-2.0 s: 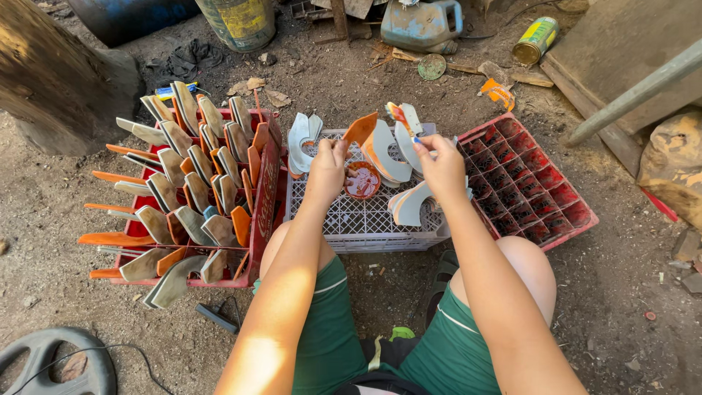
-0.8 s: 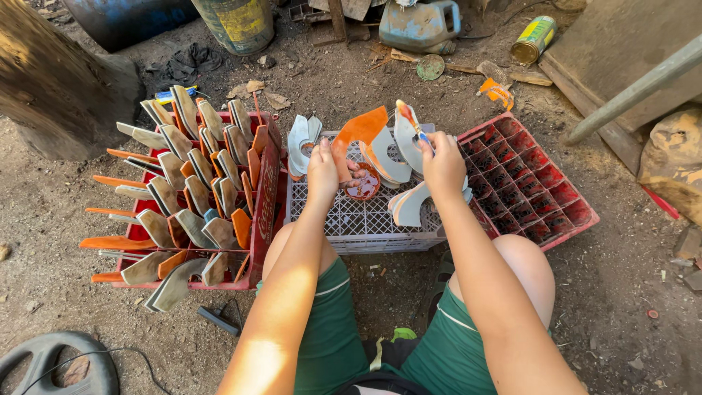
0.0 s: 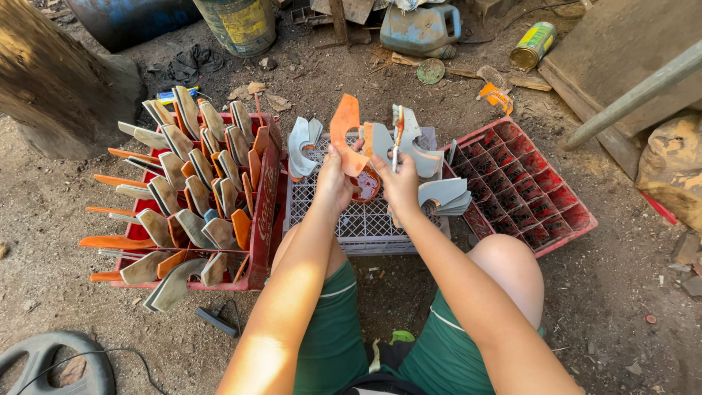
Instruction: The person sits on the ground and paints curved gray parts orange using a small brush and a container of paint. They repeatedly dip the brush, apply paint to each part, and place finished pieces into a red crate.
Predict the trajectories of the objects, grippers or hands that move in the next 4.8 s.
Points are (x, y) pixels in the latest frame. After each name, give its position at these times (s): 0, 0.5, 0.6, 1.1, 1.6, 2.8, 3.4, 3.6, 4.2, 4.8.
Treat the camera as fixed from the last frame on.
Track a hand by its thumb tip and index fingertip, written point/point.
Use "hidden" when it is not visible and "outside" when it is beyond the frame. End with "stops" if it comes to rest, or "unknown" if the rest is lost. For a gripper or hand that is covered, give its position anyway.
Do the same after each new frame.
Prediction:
orange curved part: (342, 132) (358, 131) (363, 144) (391, 173) (365, 157) (358, 156) (363, 158) (366, 161) (374, 166) (365, 159)
small blue and white brush: (397, 143) (404, 128) (409, 125) (409, 132) (411, 137) (387, 157) (385, 164) (385, 171) (401, 157) (397, 161)
left hand: (328, 143)/(346, 138) (357, 147)/(368, 148) (357, 155)/(367, 166) (355, 188)/(375, 157) (340, 182)/(346, 164) (342, 180)/(343, 165) (338, 177)/(345, 168) (338, 177)/(345, 169) (340, 179)/(349, 172) (337, 180)/(346, 166)
right hand: (376, 157)/(390, 156) (378, 154)/(402, 146) (387, 151)/(411, 139) (402, 157)/(414, 137) (417, 148)/(419, 152) (400, 172)/(402, 167) (400, 173)/(404, 169) (403, 174)/(404, 168) (414, 167)/(414, 162) (411, 171)/(411, 166)

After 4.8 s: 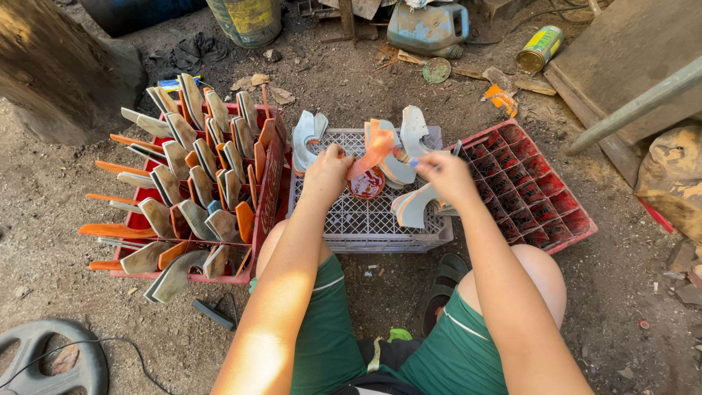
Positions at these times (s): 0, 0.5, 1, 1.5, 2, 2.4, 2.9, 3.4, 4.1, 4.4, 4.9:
orange curved part: (373, 154) (372, 153) (380, 162) (377, 151) (353, 142) (347, 143) (355, 136) (368, 141) stops
small blue and white brush: (406, 157) (399, 157) (414, 144) (429, 143) (372, 152) (377, 183) (404, 151) (393, 148) (402, 145) (395, 145) (417, 138)
left hand: (344, 174)/(354, 160) (344, 174)/(352, 163) (343, 175)/(356, 165) (340, 174)/(353, 158) (337, 148)/(357, 148) (336, 142)/(354, 147) (342, 137)/(362, 141) (357, 142)/(376, 148) stops
right hand: (420, 167)/(420, 162) (411, 168)/(413, 162) (426, 159)/(425, 153) (435, 156)/(436, 151) (394, 155)/(393, 147) (393, 186)/(392, 185) (416, 162)/(419, 158) (405, 159)/(404, 154) (415, 156)/(413, 154) (412, 157)/(410, 153) (420, 157)/(418, 154)

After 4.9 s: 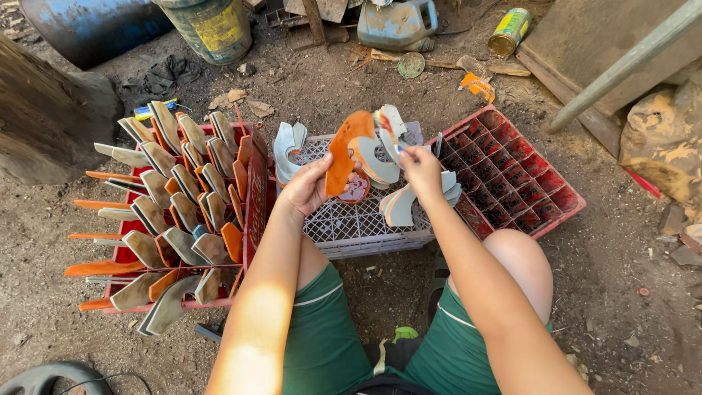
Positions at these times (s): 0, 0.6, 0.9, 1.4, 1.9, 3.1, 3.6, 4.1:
orange curved part: (342, 148) (334, 139) (339, 144) (343, 147) (339, 145) (313, 135) (320, 140) (326, 142)
small blue and white brush: (393, 138) (391, 143) (379, 141) (393, 137) (375, 145) (367, 181) (362, 192) (359, 190)
left hand: (326, 154)/(348, 157) (319, 152)/(342, 152) (322, 153)/(346, 155) (326, 155)/(346, 159) (323, 152)/(344, 155) (300, 148)/(322, 145) (308, 152)/(328, 149) (313, 153)/(332, 150)
right hand: (397, 157)/(396, 155) (400, 157)/(398, 150) (399, 150)/(397, 142) (396, 150)/(395, 142) (397, 151)/(396, 145) (389, 184)/(378, 176) (377, 193)/(378, 188) (363, 189)/(379, 177)

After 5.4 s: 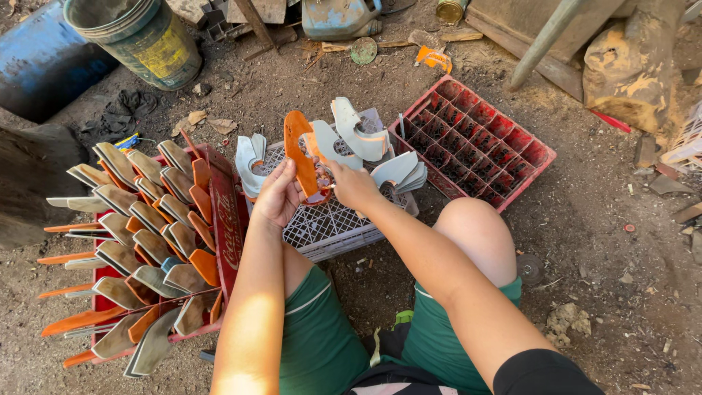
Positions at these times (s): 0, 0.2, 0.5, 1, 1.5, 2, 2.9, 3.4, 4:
orange curved part: (296, 148) (296, 148) (308, 150) (426, 134) (431, 136) (424, 141) (429, 132) (429, 115) (429, 115)
left hand: (289, 162)/(304, 153) (291, 160)/(305, 152) (311, 168)/(306, 159) (410, 142)/(416, 116) (426, 128)/(434, 111) (424, 128)/(438, 116) (434, 124)/(447, 96) (408, 48)/(399, 32) (331, 153)/(325, 141)
right hand: (339, 185)/(331, 164) (337, 179)/(334, 168) (342, 155)/(344, 148) (475, 57)/(477, 46) (454, 119)/(455, 110) (448, 121)/(450, 112) (443, 119)/(444, 115) (451, 74)/(450, 68) (400, 156)/(393, 153)

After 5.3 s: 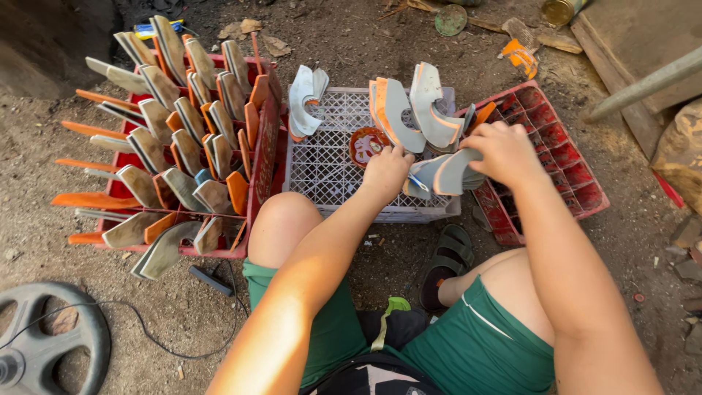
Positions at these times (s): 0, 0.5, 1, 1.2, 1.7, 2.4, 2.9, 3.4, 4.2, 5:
bunch of gray curved parts: (453, 168) (421, 129) (391, 120) (389, 125) (384, 110) (324, 99) (377, 115) (374, 113) (414, 127) (430, 133)
left hand: (401, 172)/(409, 160) (417, 146)/(429, 150) (406, 162)/(390, 149) (399, 153)/(387, 145) (373, 145)/(371, 134) (316, 115)/(319, 108) (374, 133)/(369, 124) (376, 135)/(360, 123) (392, 163)/(393, 125) (410, 183)/(407, 146)
right hand: (475, 168)/(466, 149) (430, 143)/(432, 87) (408, 136)/(389, 128) (394, 136)/(385, 133) (393, 115)/(380, 121) (345, 174)/(360, 152) (403, 136)/(405, 107) (411, 111)/(405, 111) (441, 100)/(419, 100) (454, 82)/(426, 86)

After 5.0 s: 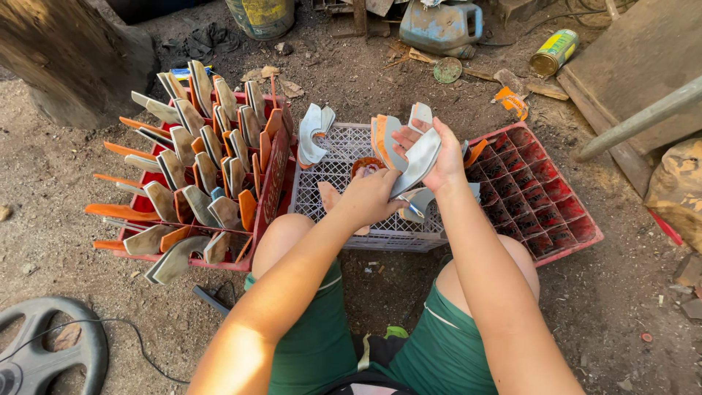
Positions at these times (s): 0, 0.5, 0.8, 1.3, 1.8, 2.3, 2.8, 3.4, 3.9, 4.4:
small blue and white brush: (414, 208) (414, 208) (414, 208) (386, 183) (388, 182) (389, 182) (388, 179) (388, 179) (391, 182) (409, 192)
bunch of gray curved parts: (418, 160) (410, 161) (370, 136) (367, 139) (371, 145) (371, 149) (366, 154) (357, 145) (360, 147) (382, 144)
left hand: (401, 204)/(398, 172) (393, 203)/(390, 182) (363, 177)/(360, 152) (356, 179)/(354, 152) (355, 180)/(359, 158) (359, 179)/(358, 169) (357, 184)/(354, 171) (356, 178)/(348, 160) (348, 180)/(348, 162) (363, 180)/(363, 165)
right hand: (438, 118)/(414, 122) (433, 119)/(405, 131) (396, 165)/(407, 162) (401, 189)/(402, 186) (402, 190)/(392, 179) (400, 192)/(392, 179) (401, 191)/(391, 178) (392, 186)/(400, 178) (397, 193)/(408, 176) (426, 166)/(436, 158)

